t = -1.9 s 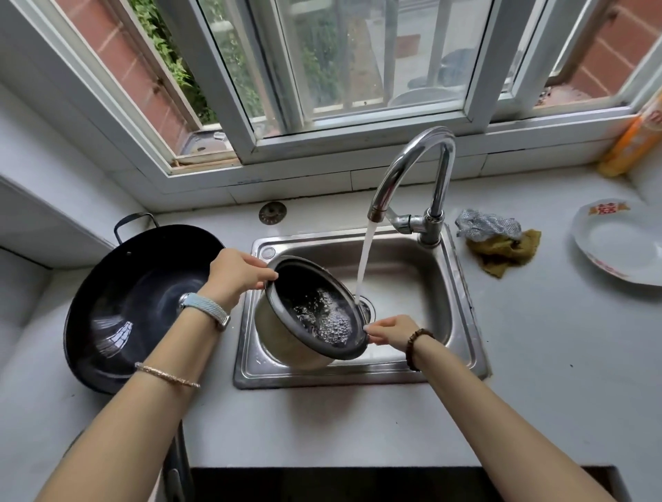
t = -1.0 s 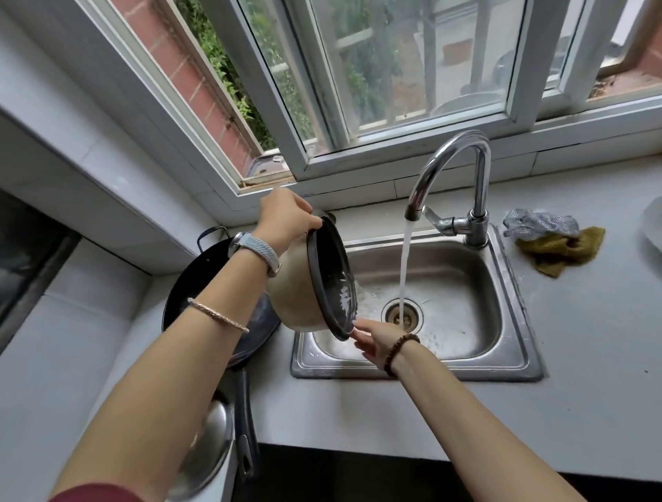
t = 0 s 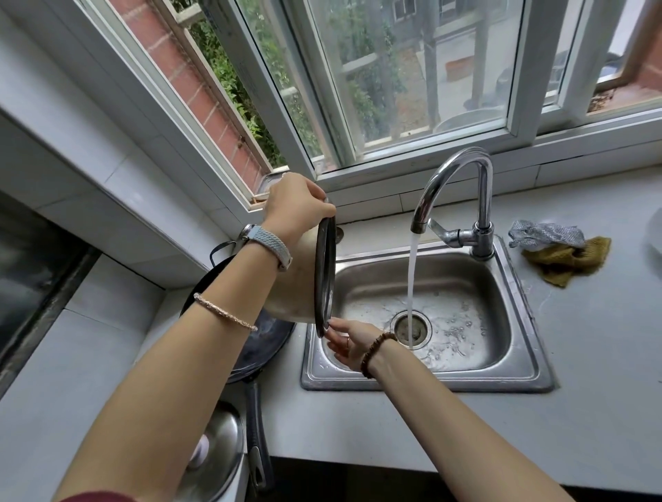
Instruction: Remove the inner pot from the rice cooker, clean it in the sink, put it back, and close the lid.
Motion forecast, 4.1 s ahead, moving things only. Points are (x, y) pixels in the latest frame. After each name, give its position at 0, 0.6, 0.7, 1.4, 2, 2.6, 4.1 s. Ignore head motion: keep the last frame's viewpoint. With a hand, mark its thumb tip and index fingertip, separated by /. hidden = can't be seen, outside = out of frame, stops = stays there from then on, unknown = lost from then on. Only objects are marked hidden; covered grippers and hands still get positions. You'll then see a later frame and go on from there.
black-lined metal inner pot: (307, 275) (322, 283) (323, 288) (334, 299) (367, 314) (434, 310) (454, 289)
left hand: (332, 209)/(329, 207) (284, 251)/(285, 236) (281, 262)/(280, 248) (275, 308)/(272, 301) (309, 305)/(310, 306) (380, 291)/(377, 299) (400, 267)/(400, 274)
right hand: (329, 324)/(326, 324) (375, 321)/(368, 329) (382, 322)/(369, 333) (388, 330)/(389, 329) (421, 356)/(416, 353) (483, 362)/(479, 361) (498, 338)/(494, 338)

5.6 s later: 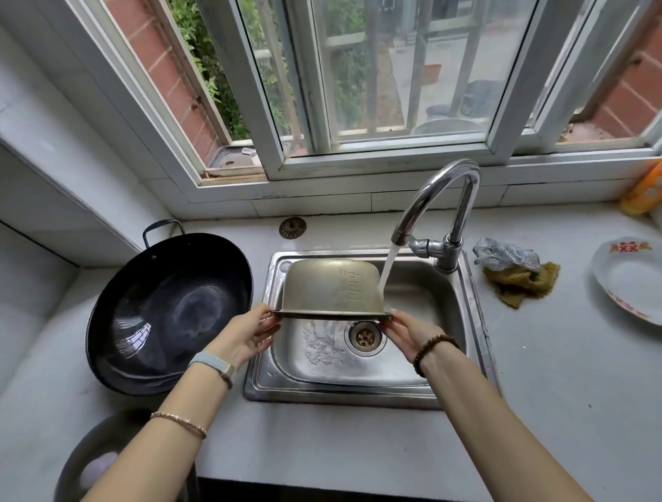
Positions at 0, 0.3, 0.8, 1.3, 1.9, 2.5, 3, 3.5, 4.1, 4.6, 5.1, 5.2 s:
black-lined metal inner pot: (332, 291) (338, 304) (372, 325) (404, 323) (374, 305) (345, 297) (391, 309) (345, 321) (281, 289) (295, 280) (279, 243) (279, 247)
left hand: (277, 311)/(276, 314) (280, 325)/(279, 328) (308, 331)/(310, 335) (344, 315)/(348, 311) (310, 312)/(315, 316) (285, 312)/(287, 318) (330, 304)/(331, 306) (276, 336)/(279, 335) (197, 319)/(191, 345) (219, 317)/(219, 298) (212, 268)/(197, 261) (212, 273)/(199, 268)
right hand: (383, 314)/(383, 314) (391, 332)/(391, 331) (427, 361)/(424, 360) (455, 373)/(455, 371) (428, 342)/(426, 340) (402, 324)/(399, 325) (443, 351)/(433, 348) (409, 353)/(408, 348) (365, 312)/(375, 301) (369, 291)/(378, 287) (365, 255)/(373, 247) (363, 261)/(371, 252)

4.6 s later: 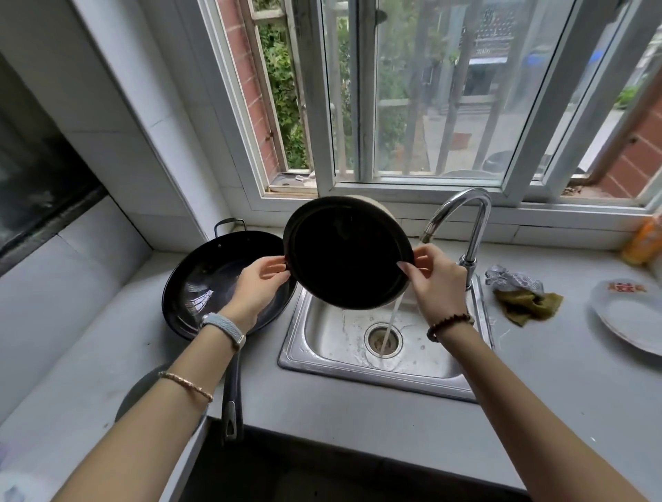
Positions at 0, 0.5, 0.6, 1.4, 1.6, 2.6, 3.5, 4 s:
black-lined metal inner pot: (348, 252) (344, 221) (343, 224) (340, 238) (340, 238) (343, 234) (334, 341) (341, 369)
left hand: (286, 274)/(288, 262) (291, 236)/(284, 228) (290, 240)/(283, 234) (288, 252)/(282, 248) (288, 253)/(279, 250) (292, 253)/(280, 256) (282, 343)/(274, 338) (290, 372)/(282, 366)
right hand: (402, 262)/(408, 260) (402, 232)/(408, 228) (400, 236)/(406, 231) (394, 244)/(402, 240) (394, 246)/(400, 243) (398, 246)/(405, 242) (382, 327)/(391, 324) (386, 356)/(391, 353)

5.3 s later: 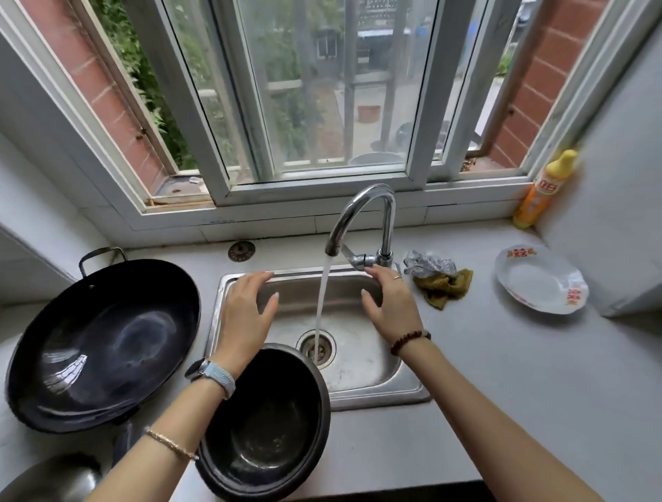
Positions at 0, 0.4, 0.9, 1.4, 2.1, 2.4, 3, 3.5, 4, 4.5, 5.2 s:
black-lined metal inner pot: (264, 422) (264, 422) (264, 422) (264, 422) (264, 422) (267, 411) (252, 399) (161, 450) outside hidden outside
chrome faucet lever: (353, 258) (349, 246) (354, 244) (375, 241) (356, 258) (356, 258) (356, 258) (356, 258) hidden hidden hidden
left hand: (274, 296)/(273, 275) (284, 274)/(287, 262) (278, 277)/(281, 265) (275, 281)/(279, 268) (200, 410)/(192, 396) (198, 428)/(194, 419) (172, 429)/(168, 416) outside outside unknown
right hand: (364, 291)/(366, 270) (351, 286)/(344, 263) (348, 257)/(332, 242) (362, 277)/(348, 248) (320, 371)/(325, 358) (317, 387)/(323, 373) (306, 371)/(306, 357) (218, 375)/(217, 357) outside outside outside

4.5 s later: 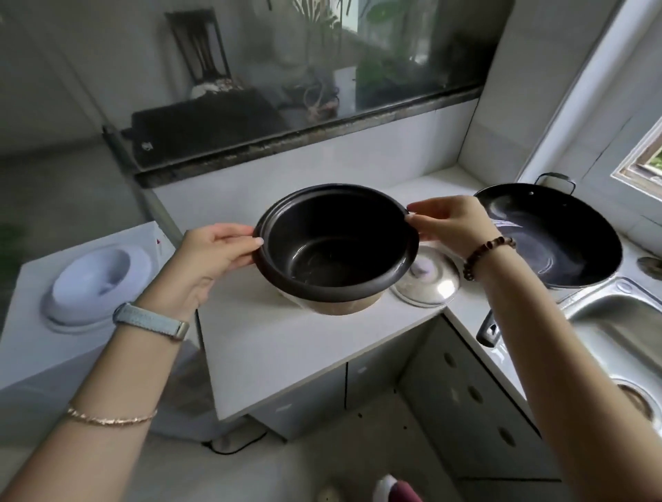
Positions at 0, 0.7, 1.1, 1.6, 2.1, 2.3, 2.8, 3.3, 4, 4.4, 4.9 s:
black-lined metal inner pot: (336, 248) (303, 214) (306, 223) (307, 230) stops
steel lid with purple knob: (424, 274) (424, 274) (424, 274) (424, 274) (424, 274) (424, 274) (424, 274) (424, 274) (417, 278) (417, 278) (414, 227)
left hand: (257, 241)/(253, 233) (251, 213)/(244, 208) (258, 225)/(249, 219) (261, 241)/(256, 225) (261, 239)/(255, 230) (261, 242)/(255, 233) (262, 237)/(253, 229) (346, 229)/(341, 208) (401, 252)/(402, 233) (388, 236)/(388, 220) (326, 210)/(324, 194)
right hand: (412, 221)/(413, 210) (352, 192)/(351, 186) (354, 201)/(352, 197) (353, 209)/(350, 206) (353, 213)/(350, 208) (352, 215)/(348, 209) (352, 212)/(356, 202) (399, 222)/(405, 204) (423, 267)/(427, 260) (421, 261)/(427, 260) (420, 204)/(423, 198)

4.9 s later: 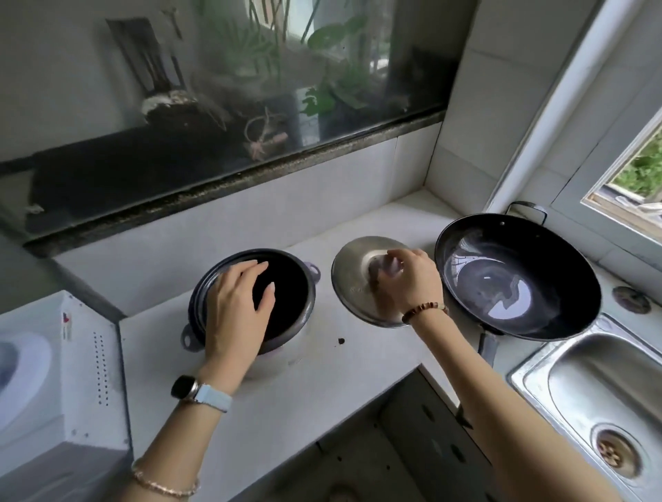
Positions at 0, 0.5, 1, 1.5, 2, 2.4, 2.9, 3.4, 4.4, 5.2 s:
black-lined metal inner pot: (264, 298) (264, 298) (264, 298) (264, 298) (264, 298) (264, 298) (263, 346) (265, 350) outside hidden
steel lid with purple knob: (380, 279) (269, 279) (248, 292) (250, 293) (251, 294) (254, 294) (254, 294) (254, 297) outside hidden
white rice cooker body with purple handles: (274, 357) (274, 357) (274, 357) (274, 357) (274, 357) (274, 357) (267, 360) (268, 365) outside hidden
left hand: (267, 286)/(264, 265) (165, 319)/(174, 299) (145, 341)/(146, 323) (157, 340)/(156, 321) (166, 340)/(165, 323) (168, 334)/(168, 336) (178, 328)/(200, 350) (171, 325)/(197, 356) outside unknown
right hand: (383, 263)/(386, 253) (267, 260)/(269, 260) (238, 282)/(240, 283) (238, 281)/(237, 272) (240, 286)/(237, 269) (299, 256)/(304, 249) (311, 257)/(314, 275) (312, 259)/(317, 284) (127, 417)/(163, 452) unknown

